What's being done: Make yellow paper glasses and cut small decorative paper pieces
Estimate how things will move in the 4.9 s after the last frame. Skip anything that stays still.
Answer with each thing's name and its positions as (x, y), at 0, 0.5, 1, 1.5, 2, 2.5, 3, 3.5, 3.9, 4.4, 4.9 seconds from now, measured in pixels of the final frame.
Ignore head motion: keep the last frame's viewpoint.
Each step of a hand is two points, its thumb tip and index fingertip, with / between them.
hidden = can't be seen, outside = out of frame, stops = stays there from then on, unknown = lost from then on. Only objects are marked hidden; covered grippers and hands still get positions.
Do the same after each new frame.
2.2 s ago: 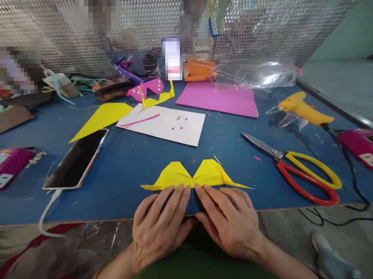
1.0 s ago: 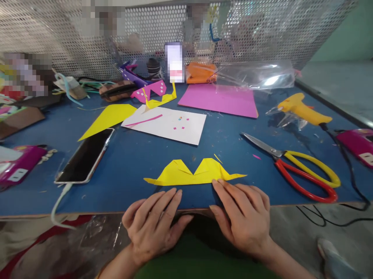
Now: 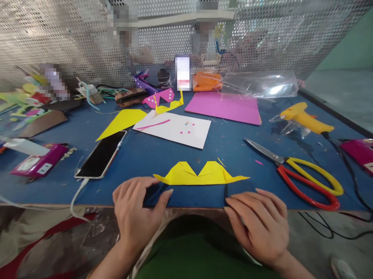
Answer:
yellow paper glasses: (198, 177) (197, 177) (201, 147) (198, 146) (196, 145) (203, 153) (203, 157) (202, 156) (202, 157) (217, 128) (211, 137)
left hand: (166, 188)/(159, 187) (169, 172)/(163, 179) (170, 130)/(176, 134) (165, 136)/(171, 137) (163, 136)/(165, 137) (173, 141)/(178, 146) (170, 143)/(169, 142) (177, 154)/(181, 147) (182, 154)/(183, 156) (171, 132)/(169, 126) (175, 129)/(177, 123)
right hand: (229, 203)/(227, 200) (232, 176)/(233, 182) (238, 122)/(234, 136) (230, 124)/(234, 140) (232, 126)/(234, 144) (234, 137)/(236, 152) (243, 149)/(237, 154) (233, 155)/(229, 149) (226, 152)/(221, 154) (240, 123)/(238, 129) (238, 127)/(235, 134)

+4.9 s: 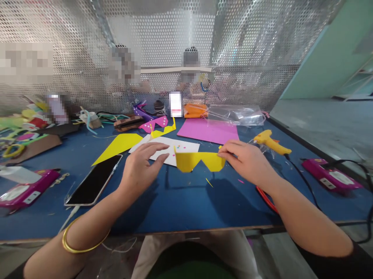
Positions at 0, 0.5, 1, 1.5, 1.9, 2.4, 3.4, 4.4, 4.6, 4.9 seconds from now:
yellow paper glasses: (200, 160) (170, 173) (161, 171) stops
left hand: (170, 155)/(172, 149) (163, 169)/(163, 175) (156, 176)/(159, 165) (156, 190)/(161, 177) (158, 187)/(162, 173) stops
right hand: (221, 152)/(219, 158) (199, 156)/(197, 158) (198, 157)/(192, 152) (191, 154)/(183, 146) (191, 149)/(183, 145) (189, 148)/(182, 145) (191, 152)/(179, 150) (190, 154)/(177, 149) (187, 157)/(171, 153) (188, 156)/(175, 155)

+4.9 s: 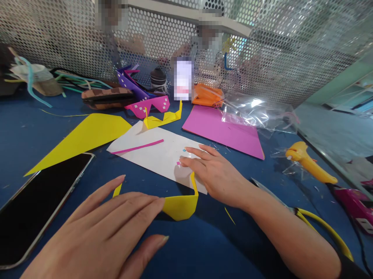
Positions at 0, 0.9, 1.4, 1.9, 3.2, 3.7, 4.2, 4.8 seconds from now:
scissors with red and yellow handles: (295, 212) (295, 212) (295, 212) (295, 212) (298, 216) (240, 164) (235, 171) (229, 176)
thin pink paper strip: (138, 147) (138, 147) (138, 147) (138, 147) (162, 142) (177, 168) (179, 166) (180, 173)
left hand: (156, 239)/(165, 207) (173, 243)/(166, 174) (171, 230)/(167, 176) (136, 163)/(145, 151) (166, 143)/(164, 144) (201, 153)/(198, 155) (201, 148)/(195, 155) (200, 152)/(199, 156)
right hand: (202, 170)/(181, 164) (202, 165)/(184, 163) (212, 166)/(193, 167) (232, 162)/(212, 153) (307, 229)/(296, 210) (235, 177)/(221, 156) (230, 184)/(225, 168) (228, 191)/(220, 181)

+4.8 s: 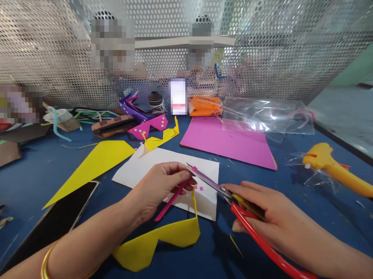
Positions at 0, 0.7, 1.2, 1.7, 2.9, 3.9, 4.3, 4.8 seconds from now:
right hand: (230, 217)/(221, 204) (229, 219)/(224, 215) (229, 217)/(226, 217) (229, 218)/(223, 216) (231, 217)/(219, 192) (228, 215)/(222, 200) (228, 216)/(221, 202) (230, 215)/(222, 205)

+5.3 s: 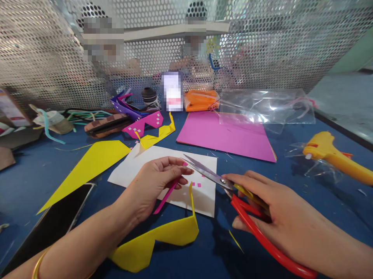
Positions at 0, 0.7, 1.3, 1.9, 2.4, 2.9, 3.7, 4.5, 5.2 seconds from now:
left hand: (190, 169)/(187, 167) (189, 171)/(189, 169) (190, 169)/(190, 170) (191, 170)/(192, 173) (192, 172)/(192, 173) (192, 171)/(192, 174) (191, 168)/(191, 172) (189, 166)/(188, 166) (188, 166)/(189, 167)
right hand: (231, 212)/(221, 184) (233, 211)/(218, 184) (231, 210)/(218, 187) (229, 210)/(218, 190) (229, 211)/(219, 189) (229, 211)/(219, 193) (232, 208)/(220, 189) (232, 212)/(221, 181) (232, 211)/(219, 183)

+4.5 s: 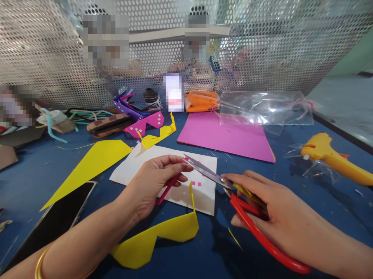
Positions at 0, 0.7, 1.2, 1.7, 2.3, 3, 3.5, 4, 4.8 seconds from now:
scissors with red and yellow handles: (230, 188) (228, 188) (228, 189) (228, 189) (228, 190) (228, 190) (233, 179) (229, 179) (228, 182)
right hand: (231, 210)/(221, 180) (231, 209)/(219, 182) (232, 206)/(218, 187) (234, 203)/(220, 183) (238, 203)/(220, 184) (233, 206)/(220, 186) (230, 194)/(221, 173) (226, 196)/(220, 176) (225, 198)/(218, 175)

